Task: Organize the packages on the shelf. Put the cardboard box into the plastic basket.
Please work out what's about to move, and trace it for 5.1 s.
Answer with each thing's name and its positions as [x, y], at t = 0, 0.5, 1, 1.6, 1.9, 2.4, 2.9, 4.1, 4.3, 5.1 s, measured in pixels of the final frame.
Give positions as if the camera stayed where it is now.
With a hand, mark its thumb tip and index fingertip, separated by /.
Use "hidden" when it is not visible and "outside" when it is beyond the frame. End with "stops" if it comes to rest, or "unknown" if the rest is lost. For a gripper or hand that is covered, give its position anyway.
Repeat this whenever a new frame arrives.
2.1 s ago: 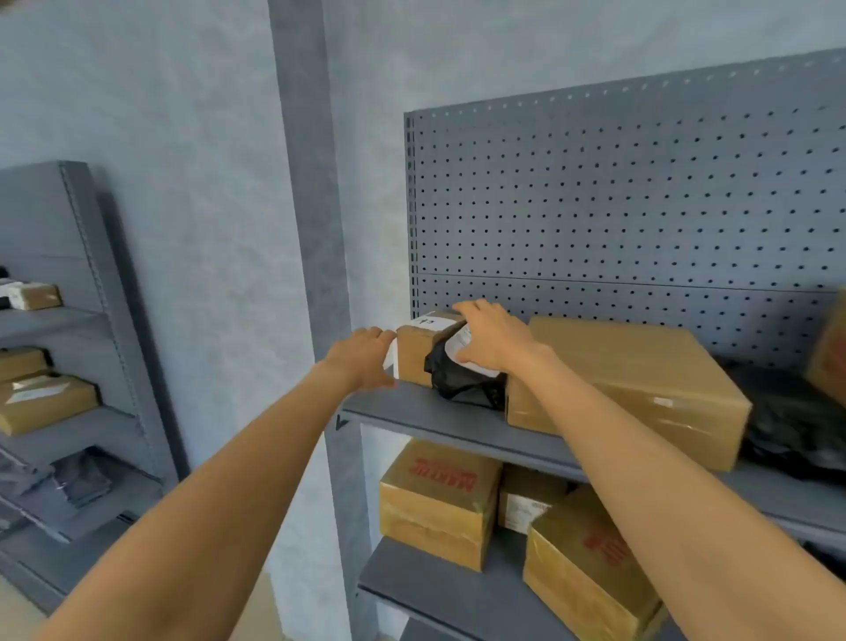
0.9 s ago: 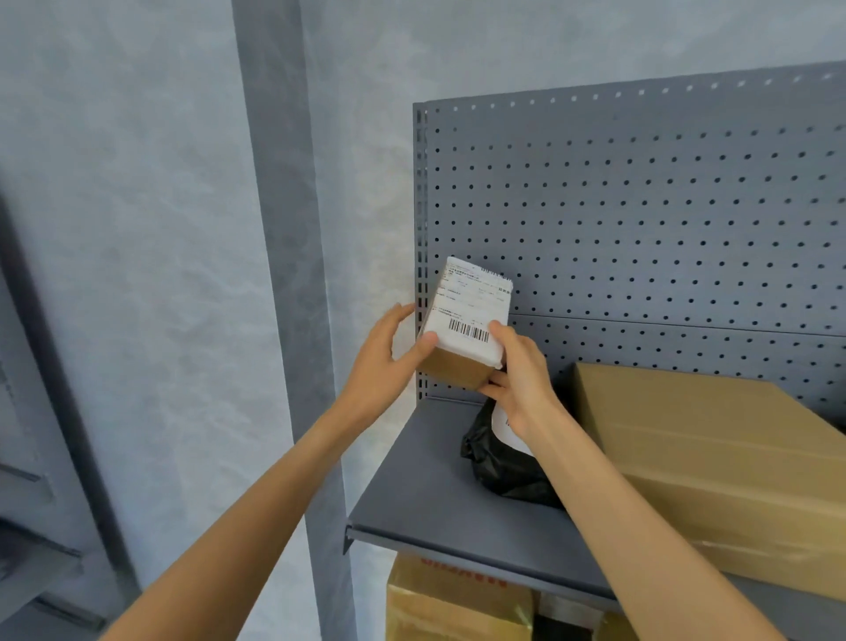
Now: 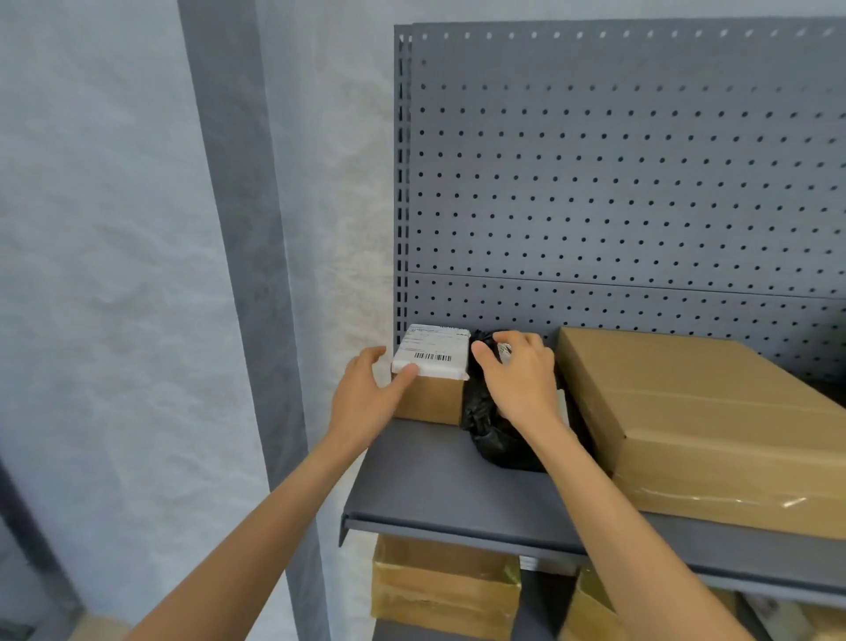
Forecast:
black mailer bag with torn label: [502, 416] [511, 390] [536, 356] [528, 320] [513, 376] [514, 396] [494, 399] stops
flat cardboard box with adjoining label and note: [701, 423] [701, 423] [701, 423] [701, 423] [701, 423] [701, 423] [701, 423] outside [845, 328] outside
left hand: [410, 361]/[389, 348] [530, 394]/[508, 416] [529, 387]/[517, 368] [508, 365]/[501, 337] [500, 406]/[480, 368] [501, 385]/[469, 361] [615, 370]/[594, 342] outside/[831, 225] [819, 331]/[763, 207] [750, 316]/[680, 326]
right hand: [479, 341]/[494, 336] [544, 409]/[537, 399] [580, 366]/[580, 337] [585, 360]/[600, 322] [572, 384]/[577, 361] [555, 366]/[584, 330] [742, 367]/[725, 330] outside outside outside

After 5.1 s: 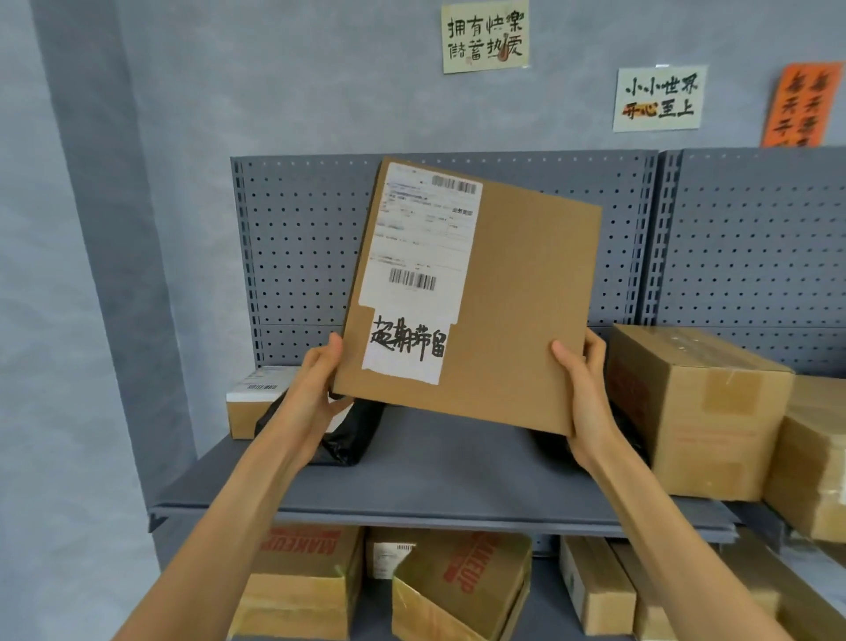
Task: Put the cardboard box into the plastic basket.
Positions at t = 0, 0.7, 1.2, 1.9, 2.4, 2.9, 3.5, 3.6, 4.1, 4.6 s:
flat cardboard box with adjoining label and note: [471, 296] [803, 499] hidden hidden hidden hidden hidden hidden hidden hidden
left hand: [346, 334]/[358, 345] [598, 428]/[616, 407] unknown
right hand: [549, 339]/[563, 325] outside unknown

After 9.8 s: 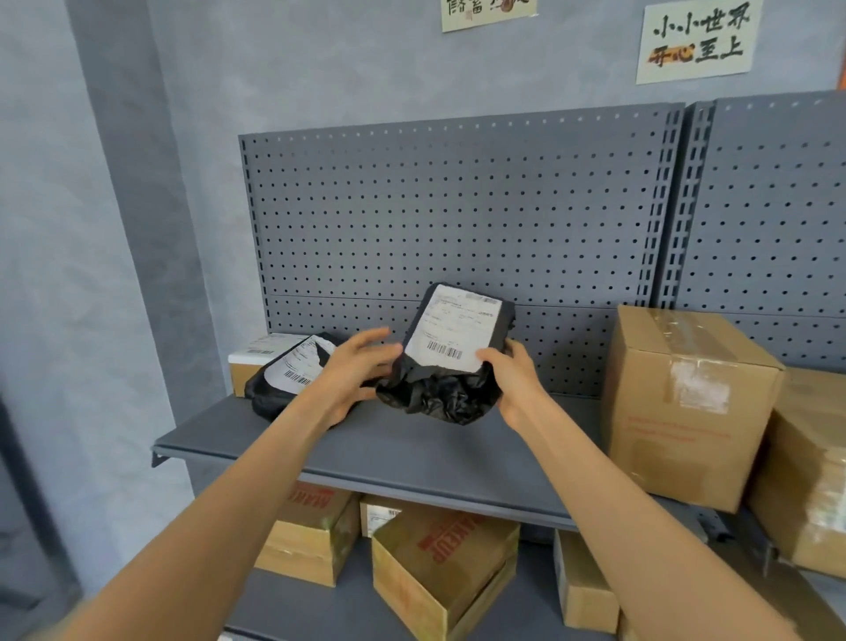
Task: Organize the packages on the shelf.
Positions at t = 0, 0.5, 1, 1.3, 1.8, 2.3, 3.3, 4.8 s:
smaller black mailer bag with white label: [448, 352] [399, 385] [393, 389] [385, 395] stops
tall cardboard box with red MAKEUP print: [690, 404] [690, 404] [690, 404] [690, 404] [687, 407] [624, 317] [538, 317] [472, 387]
left hand: [400, 345]/[393, 331] [368, 380]/[365, 366] [363, 383]/[364, 385] [476, 342]/[474, 327] [648, 322]/[652, 335] [668, 296]/[581, 286] [468, 299]/[492, 324] [711, 356]/[696, 353]
right hand: [477, 355]/[488, 343] [407, 389]/[421, 378] [410, 388]/[415, 373] [499, 315]/[508, 299] [746, 345]/[756, 332] [646, 271]/[638, 248] [618, 315]/[607, 306] [772, 341]/[771, 346]

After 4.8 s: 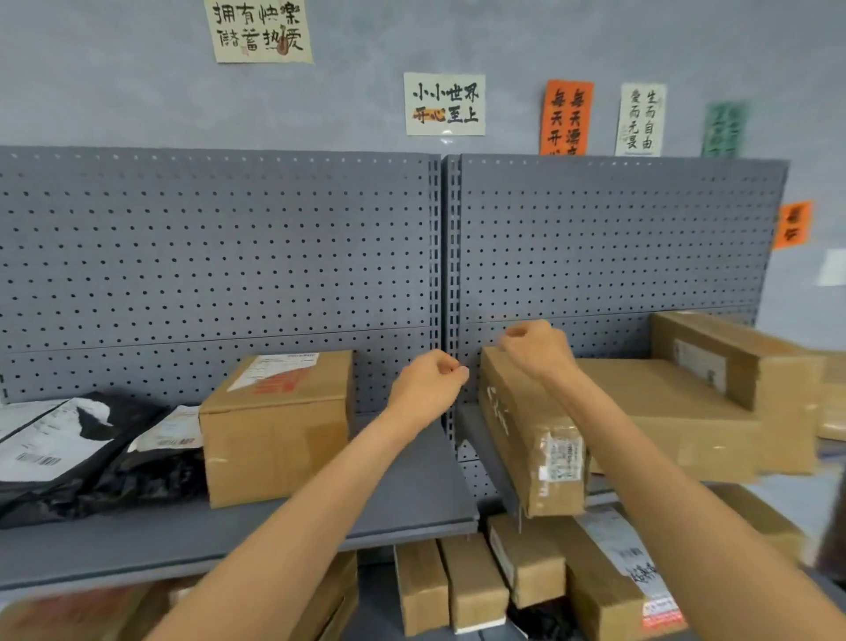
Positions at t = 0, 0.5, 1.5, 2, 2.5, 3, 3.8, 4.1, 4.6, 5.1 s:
long narrow cardboard box with two labels: [531, 430] [543, 422] [432, 427] [399, 459] stops
flat cardboard box with separate label and note: [668, 412] [668, 412] [668, 412] [668, 412] [668, 412] [655, 420] [634, 345] [578, 313] [576, 293] [600, 288]
left hand: [465, 361]/[460, 359] [550, 355]/[519, 393] [405, 414]/[409, 430] [371, 452]/[364, 466] [393, 397]/[380, 413] [592, 419]/[564, 383] [603, 398]/[549, 338] [551, 338]/[487, 334] [542, 339]/[513, 348] [475, 253]/[474, 273]
right hand: [507, 342]/[511, 346] [529, 376]/[533, 387] [465, 411]/[454, 416] [431, 432]/[427, 441] [473, 401]/[476, 393] [693, 399]/[691, 384] [721, 310]/[722, 288] [626, 358]/[635, 359] [593, 358]/[558, 361] [653, 299]/[632, 305]

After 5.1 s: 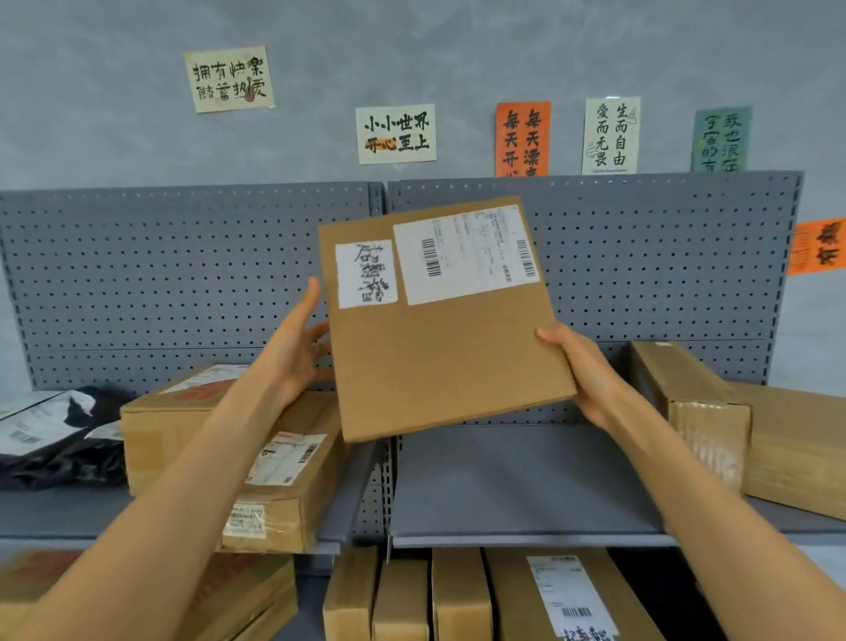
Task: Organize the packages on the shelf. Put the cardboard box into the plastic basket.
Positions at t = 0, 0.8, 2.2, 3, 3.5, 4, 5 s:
flat cardboard box with separate label and note: [444, 317] [482, 293] hidden hidden hidden hidden hidden
left hand: [321, 280]/[350, 297] [395, 313]/[385, 326] unknown
right hand: [534, 330]/[520, 335] [543, 333]/[575, 312] unknown

